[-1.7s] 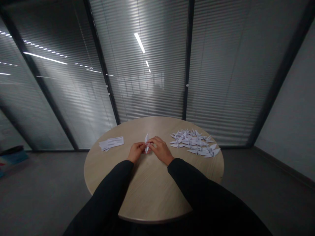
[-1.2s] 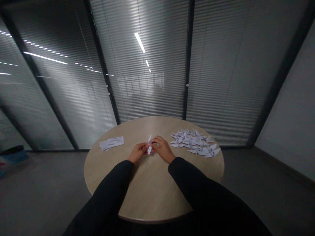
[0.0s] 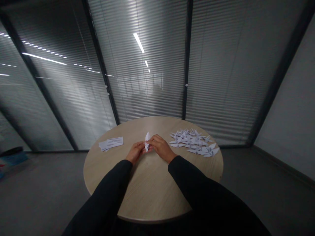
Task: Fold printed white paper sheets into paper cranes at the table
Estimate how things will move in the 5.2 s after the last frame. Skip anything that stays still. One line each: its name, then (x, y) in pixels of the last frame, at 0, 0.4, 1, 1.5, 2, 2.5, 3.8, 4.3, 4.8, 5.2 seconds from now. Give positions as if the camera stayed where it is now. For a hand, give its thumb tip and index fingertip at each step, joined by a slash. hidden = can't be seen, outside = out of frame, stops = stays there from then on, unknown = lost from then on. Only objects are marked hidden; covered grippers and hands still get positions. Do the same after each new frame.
left hand: (148, 143)/(150, 143) (145, 140)/(148, 142) (149, 145)/(148, 141) (152, 146)/(149, 143) (152, 148)/(152, 148) (145, 141)/(149, 146) (148, 144)/(145, 143) (149, 145)/(146, 144) (151, 146)/(149, 146) (152, 148)/(150, 146)
right hand: (149, 145)/(143, 144) (148, 146)/(143, 144) (151, 140)/(151, 136) (150, 142)/(151, 144) (148, 143)/(149, 145) (149, 145)/(146, 146) (146, 148)/(149, 146) (147, 150)/(151, 145) stops

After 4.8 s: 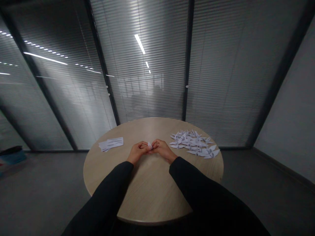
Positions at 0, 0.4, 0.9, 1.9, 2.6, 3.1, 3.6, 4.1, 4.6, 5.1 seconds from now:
left hand: (152, 147)/(150, 146) (153, 148)/(150, 147) (150, 144)/(148, 144) (145, 139)/(147, 142) (148, 142)/(147, 143) (149, 143)/(147, 144) (147, 142)/(146, 142) (148, 142)/(147, 143) (148, 142)/(146, 142) (150, 144)/(148, 140)
right hand: (149, 152)/(152, 146) (148, 153)/(151, 146) (147, 149)/(149, 152) (148, 144)/(150, 149) (148, 145)/(151, 150) (149, 143)/(151, 151) (148, 145)/(149, 150) (148, 145)/(151, 150) (151, 142)/(152, 147) (152, 142)/(152, 147)

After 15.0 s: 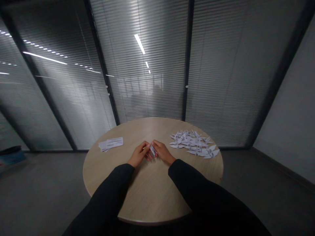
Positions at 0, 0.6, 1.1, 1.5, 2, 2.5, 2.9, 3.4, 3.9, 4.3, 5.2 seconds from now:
folded white origami paper: (153, 149) (152, 150) (151, 150) (151, 149) (149, 148) (149, 148) (149, 147) (149, 147) (149, 146) stops
right hand: (151, 142)/(152, 149) (152, 143)/(153, 150) (151, 143)/(153, 150) (151, 143)/(151, 145) (149, 145)/(147, 144) (150, 144)/(149, 145) (148, 146)/(150, 146) (150, 144)/(150, 145) (151, 143)/(152, 145) stops

